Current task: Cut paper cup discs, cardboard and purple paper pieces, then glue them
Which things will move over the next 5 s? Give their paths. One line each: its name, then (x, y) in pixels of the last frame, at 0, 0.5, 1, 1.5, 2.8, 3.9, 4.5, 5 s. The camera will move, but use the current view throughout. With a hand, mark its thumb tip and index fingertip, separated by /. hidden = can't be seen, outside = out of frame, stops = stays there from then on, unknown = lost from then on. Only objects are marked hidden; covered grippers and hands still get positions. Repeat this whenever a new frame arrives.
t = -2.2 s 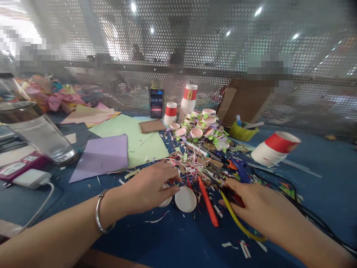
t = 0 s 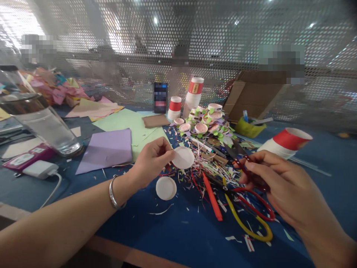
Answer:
white paper cup base disc: (183, 158) (180, 162) (187, 171) (189, 171) (193, 183) stops
small dark thread snips: (239, 162) (235, 162) (231, 167) (219, 178) (221, 184) stops
left hand: (177, 153)/(169, 154) (182, 167)/(189, 160) (190, 186)/(196, 162) (199, 191)/(194, 162) (198, 203)/(196, 174) (202, 206)/(195, 175) (203, 209)/(197, 179) (202, 207)/(200, 175)
right hand: (243, 162)/(244, 167) (231, 162)/(233, 165) (232, 163)/(224, 168) (212, 180)/(212, 179) (212, 185)/(212, 191) (213, 184)/(211, 186) (213, 185)/(212, 190) (214, 185)/(212, 190)

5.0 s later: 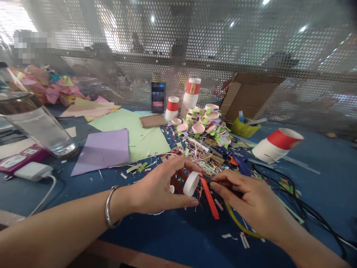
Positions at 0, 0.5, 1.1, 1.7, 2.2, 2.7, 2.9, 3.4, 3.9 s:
white paper cup base disc: (191, 184) (193, 186) (195, 190) (196, 191) (193, 194) (189, 177) (191, 179) (194, 186) (195, 187)
small dark thread snips: (219, 182) (218, 183) (220, 184) (225, 182) (221, 188) (221, 185) (219, 187) (218, 193) (220, 193)
left hand: (200, 207)/(198, 175) (202, 209)/(197, 176) (204, 213)/(199, 183) (200, 203)/(202, 180) (205, 201)/(199, 184) (198, 176)/(186, 169) (201, 181)/(187, 173) (201, 190)/(188, 181) (201, 193)/(189, 182)
right hand: (212, 184)/(209, 189) (204, 183)/(208, 187) (205, 186)/(206, 191) (209, 188)/(209, 191) (205, 188)/(210, 198) (209, 185)/(207, 185) (204, 188)/(207, 188) (203, 195)/(207, 190) (207, 197)/(210, 194)

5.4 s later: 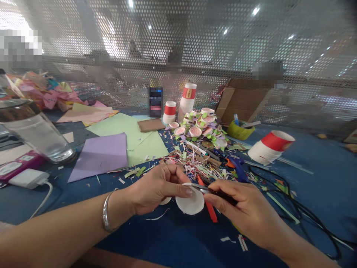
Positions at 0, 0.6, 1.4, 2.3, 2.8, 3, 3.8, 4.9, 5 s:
white paper cup base disc: (190, 199) (192, 196) (193, 195) (188, 188) (189, 186) (188, 186) (190, 191) (194, 196) (194, 196)
small dark thread snips: (216, 194) (219, 191) (217, 192) (217, 184) (217, 186) (218, 186) (220, 190) stops
left hand: (198, 194)/(187, 187) (193, 180)/(190, 183) (196, 189)/(193, 186) (192, 170)/(185, 180) (197, 176)/(181, 183) (198, 180)/(182, 183) (205, 197)/(180, 187) (199, 195)/(187, 189) (199, 196)/(186, 189)
right hand: (204, 194)/(216, 209) (207, 190)/(218, 206) (205, 193)/(217, 210) (207, 184)/(212, 196) (206, 188)/(215, 201) (206, 188)/(214, 202) (207, 190)/(218, 208) (209, 192)/(218, 205) (209, 192)/(218, 205)

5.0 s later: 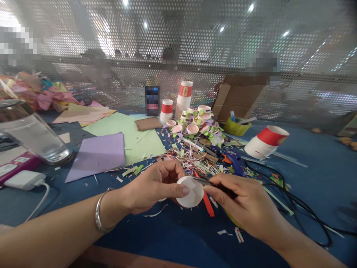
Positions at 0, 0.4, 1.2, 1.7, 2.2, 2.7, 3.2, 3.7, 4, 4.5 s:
white paper cup base disc: (190, 191) (190, 188) (183, 180) (191, 193) (194, 191) (196, 193) (186, 174) (187, 176) stops
small dark thread snips: (215, 185) (217, 183) (212, 174) (212, 184) (214, 181) (217, 181) (210, 183) (209, 184) (208, 185) (211, 187)
left hand: (194, 191)/(182, 185) (193, 183)/(182, 180) (193, 188)/(190, 181) (194, 199)/(192, 190) (194, 185)/(195, 180) (198, 195)/(203, 181) (194, 189)/(189, 163) (195, 191)/(191, 167) (194, 191)/(191, 166) (193, 196)/(193, 168)
right hand: (205, 187)/(214, 199) (204, 183)/(216, 199) (203, 177)/(204, 183) (196, 184)/(199, 191) (198, 188)/(201, 189) (204, 185)/(203, 187) (205, 185)/(219, 203) (202, 186)/(219, 206) (202, 189)/(212, 208) (205, 193)/(215, 210)

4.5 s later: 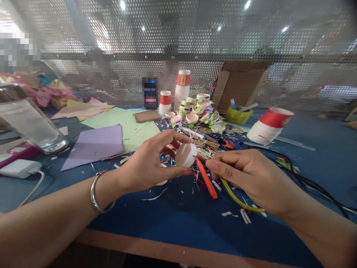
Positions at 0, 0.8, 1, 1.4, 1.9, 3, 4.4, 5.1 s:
white paper cup base disc: (186, 156) (183, 155) (182, 154) (187, 161) (187, 155) (212, 170) (180, 148) (183, 156)
small dark thread snips: (211, 160) (209, 161) (209, 161) (211, 162) (210, 157) (218, 154) (209, 154) (208, 160)
left hand: (193, 172)/(191, 145) (182, 166)/(190, 146) (184, 168)/(189, 146) (196, 180)/(191, 150) (198, 171)/(192, 145) (209, 192)/(205, 160) (186, 164)/(186, 136) (179, 167)/(193, 144)
right hand: (204, 163)/(217, 186) (201, 163)/(212, 185) (202, 164)/(216, 185) (202, 162)/(217, 187) (205, 160)/(219, 179) (200, 157)/(203, 160) (198, 155)/(201, 161) (194, 162)/(201, 173)

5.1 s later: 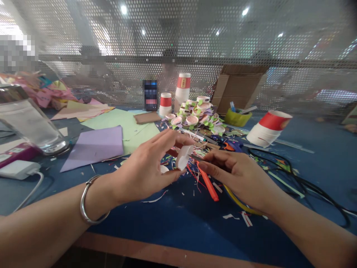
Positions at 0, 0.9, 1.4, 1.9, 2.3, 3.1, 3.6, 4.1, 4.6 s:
white paper cup base disc: (184, 158) (184, 159) (181, 152) (184, 159) (185, 162) (180, 157) (190, 169) (183, 168) (185, 171)
left hand: (180, 169)/(194, 146) (178, 171)/(193, 147) (188, 172)/(186, 141) (183, 174)/(190, 148) (184, 179)/(192, 152) (186, 175)/(190, 147) (202, 180)/(196, 157) (199, 171)/(198, 161) (197, 171)/(194, 165)
right hand: (195, 164)/(202, 174) (198, 163)/(201, 174) (200, 163)/(204, 176) (201, 161)/(205, 172) (200, 161)/(204, 174) (201, 161)/(206, 172) (197, 163)/(198, 167) (193, 170)/(198, 174) (195, 170)/(200, 175)

